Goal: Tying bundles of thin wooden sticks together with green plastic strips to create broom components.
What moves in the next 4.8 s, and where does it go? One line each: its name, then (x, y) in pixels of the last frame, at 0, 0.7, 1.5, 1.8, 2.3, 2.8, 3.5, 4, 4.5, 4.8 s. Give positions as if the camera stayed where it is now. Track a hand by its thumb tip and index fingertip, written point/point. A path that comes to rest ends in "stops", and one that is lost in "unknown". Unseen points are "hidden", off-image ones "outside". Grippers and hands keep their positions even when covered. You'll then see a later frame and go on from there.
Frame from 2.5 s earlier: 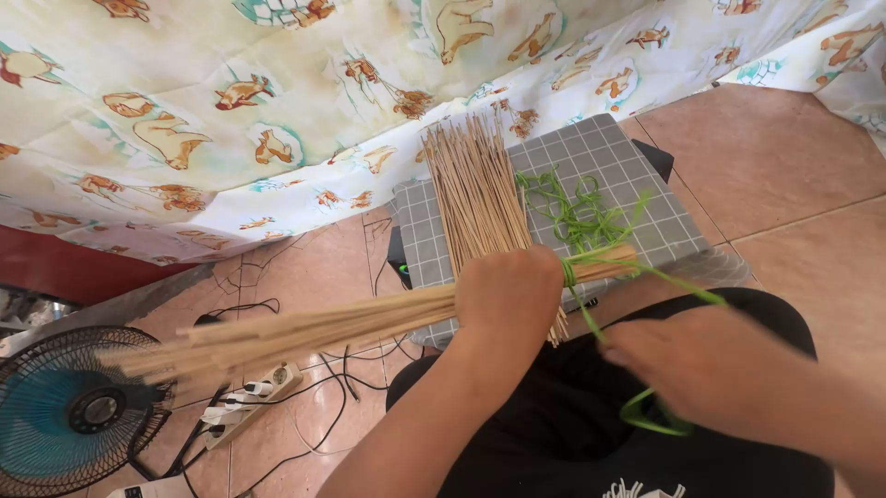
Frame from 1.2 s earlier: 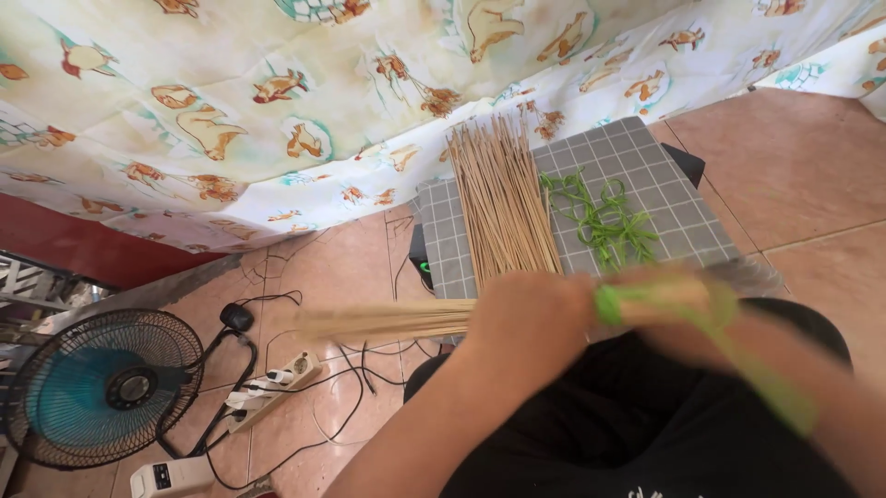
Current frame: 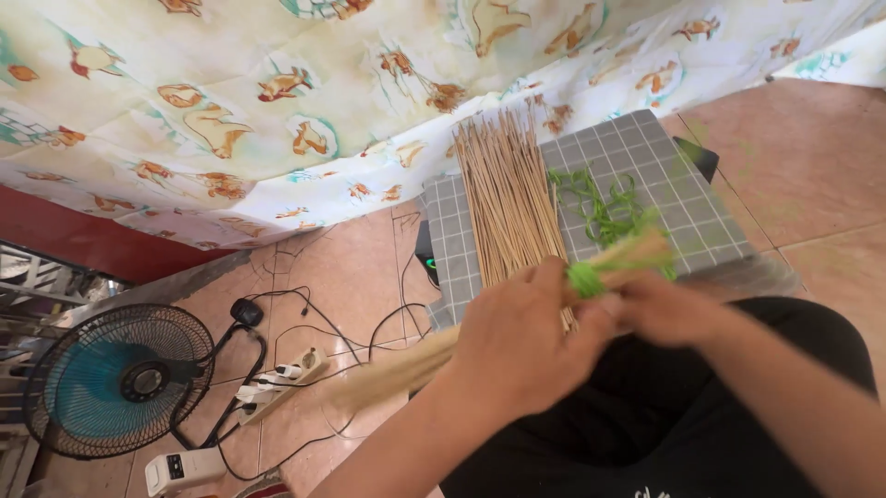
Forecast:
bundle of thin wooden sticks: (464, 344) (558, 366) (559, 350) (559, 347) (558, 365) (559, 347) (559, 363) (553, 350) (545, 351) (556, 349)
green plastic strip: (587, 279) (615, 260) (582, 262) (578, 259) (608, 265) (600, 270) (607, 277) (574, 267) (569, 273) (580, 272)
left hand: (608, 303)/(559, 303) (607, 240)/(606, 227) (563, 236)/(573, 240) (555, 236)/(564, 233) (601, 260)/(608, 249) (586, 237)/(584, 231) (590, 244)/(603, 224) (548, 264)/(552, 259) (554, 247)/(563, 274) (574, 250)/(582, 270)
right hand: (605, 313)/(579, 307) (623, 269)/(619, 281) (614, 245)/(603, 263) (672, 239)/(588, 240) (583, 275)/(576, 253) (585, 267)/(581, 251) (582, 261)/(579, 257) (568, 255)/(568, 266) (569, 276)/(558, 271) (582, 276)/(568, 273)

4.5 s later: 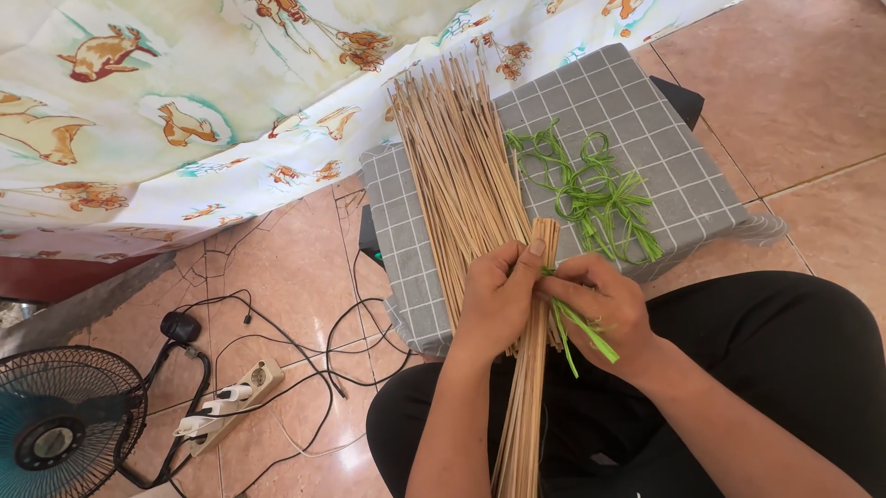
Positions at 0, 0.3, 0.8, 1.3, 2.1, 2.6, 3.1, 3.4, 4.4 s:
bundle of thin wooden sticks: (527, 380) (540, 379) (541, 382) (544, 391) (533, 385) (534, 388) (534, 396) (536, 397) (538, 407)
green plastic strip: (551, 281) (564, 282) (565, 275) (577, 264) (558, 269) (555, 283) (559, 278) (565, 285) (564, 288)
left hand: (530, 249)/(543, 280) (555, 253)/(566, 276) (570, 284)/(574, 275) (561, 269)/(567, 259) (549, 279)/(554, 276) (543, 274)/(556, 283) (548, 270)/(557, 279) (554, 277)/(562, 284) (532, 259)/(542, 246)
right hand: (550, 285)/(537, 280) (567, 290)/(549, 288) (572, 245)/(565, 237) (571, 242)/(562, 234) (564, 271)/(566, 272) (555, 287)/(562, 273) (565, 267)/(571, 267) (586, 297)/(589, 310) (603, 300)/(590, 309)

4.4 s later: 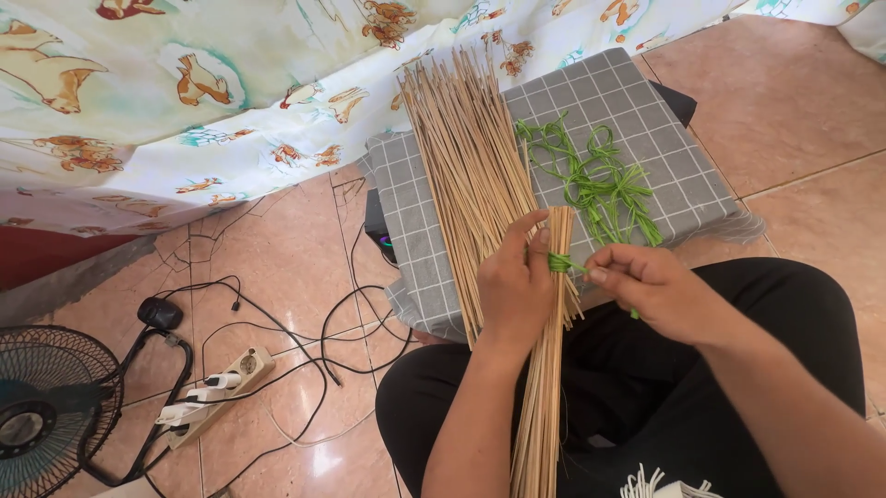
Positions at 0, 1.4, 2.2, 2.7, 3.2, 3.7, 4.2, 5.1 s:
bundle of thin wooden sticks: (544, 371) (513, 364) (519, 362) (563, 375) (813, 39) (668, 78) (630, 105) (643, 126)
green plastic strip: (562, 264) (519, 262) (527, 261) (555, 250) (814, 282) (716, 260) (703, 241) (681, 207)
left hand: (538, 230)/(547, 218) (494, 221)/(502, 210) (491, 218)/(509, 213) (529, 227)/(564, 224) (436, 204)/(429, 189) (471, 224)/(431, 208) (467, 221)/(437, 222) (488, 215)/(427, 191)
right hand: (599, 274)/(587, 283) (594, 285)/(595, 279) (594, 310)/(586, 304) (569, 317)/(562, 305) (831, 191)/(859, 173) (700, 177)/(723, 126) (651, 188)/(670, 158) (511, 292)/(508, 239)

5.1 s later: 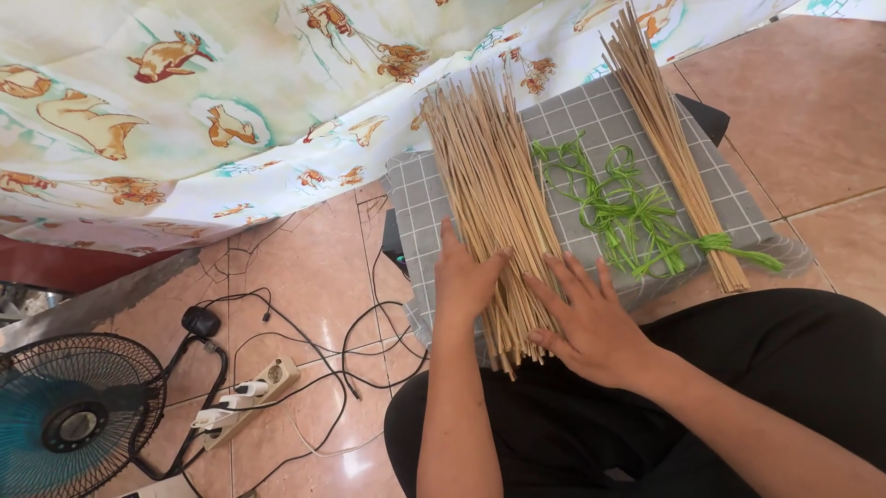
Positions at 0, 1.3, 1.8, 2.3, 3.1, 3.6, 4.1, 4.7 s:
left hand: (505, 251)/(447, 223) (490, 253)/(449, 222) (488, 249)/(442, 220) (492, 253)/(442, 220) (495, 242)/(452, 228) (506, 248)/(463, 235) (483, 261)/(453, 235) (496, 256)/(492, 254)
right hand: (527, 330)/(526, 274) (591, 312)/(591, 299) (664, 329)/(639, 290) (666, 325)/(640, 294) (542, 310)/(534, 279) (519, 316)/(514, 283) stops

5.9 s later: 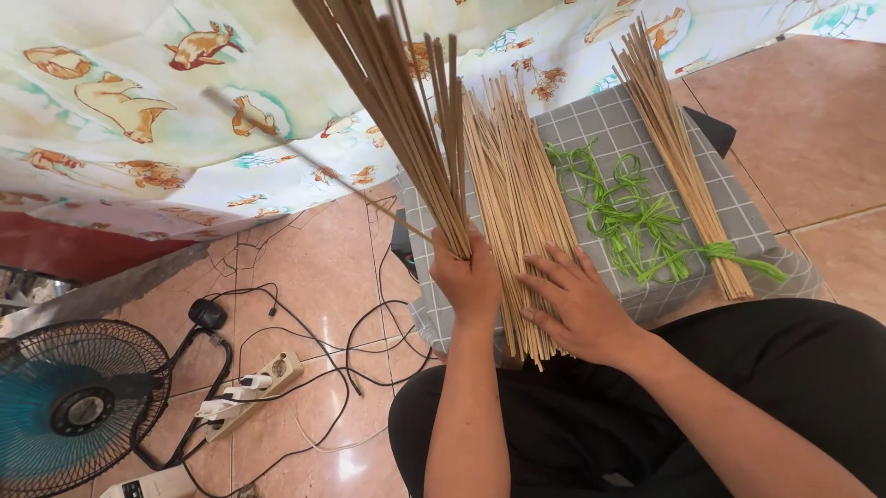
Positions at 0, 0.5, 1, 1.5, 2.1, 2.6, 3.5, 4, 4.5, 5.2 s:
bundle of thin wooden sticks: (422, 159) (450, 142) (438, 149) (426, 154) (440, 196) (445, 194) (401, 202) (410, 143) (498, 132) (472, 132)
green plastic strip: hidden hidden hidden hidden hidden hidden hidden hidden (623, 179) (609, 204)
left hand: (467, 226)/(470, 230) (476, 216)/(478, 228) (471, 218)/(480, 229) (466, 213)/(477, 223) (491, 227)/(529, 244) (529, 243)/(536, 242) (524, 243)/(523, 243) (483, 215)/(482, 221) (573, 225)/(561, 199) (535, 207)/(542, 216)
right hand: (524, 312)/(519, 278) (562, 270)/(570, 240) (569, 268)/(578, 234) (593, 267)/(585, 231) (588, 294)/(566, 258) (558, 291)/(535, 266) (580, 277)/(550, 246) (608, 216)/(597, 213) (640, 157)/(629, 144) (667, 170)/(657, 161)

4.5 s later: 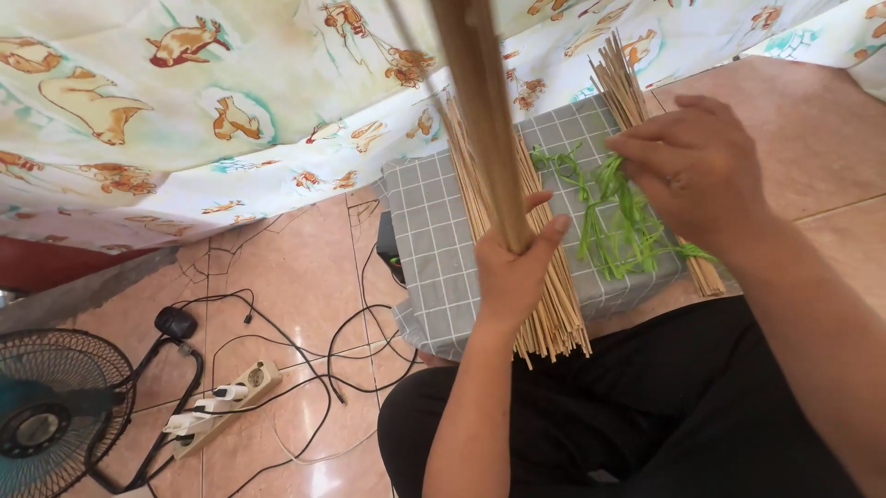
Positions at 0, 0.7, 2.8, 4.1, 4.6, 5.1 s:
bundle of thin wooden sticks: (489, 131) (462, 130) (503, 130) (585, 122) (492, 125) (532, 125)
green plastic strip: (609, 180) (597, 203) (570, 248) (467, 163) (438, 156) hidden
left hand: (563, 224)/(550, 198) (526, 206)/(532, 215) (519, 242)/(517, 257) (554, 264)/(541, 248) (488, 235)/(489, 244) (537, 237)/(533, 264)
right hand: (625, 159)/(615, 145) (651, 171)/(642, 162) (787, 278)/(784, 240) (488, 206)/(507, 224) (431, 216)/(449, 218) (581, 116)/(555, 117)

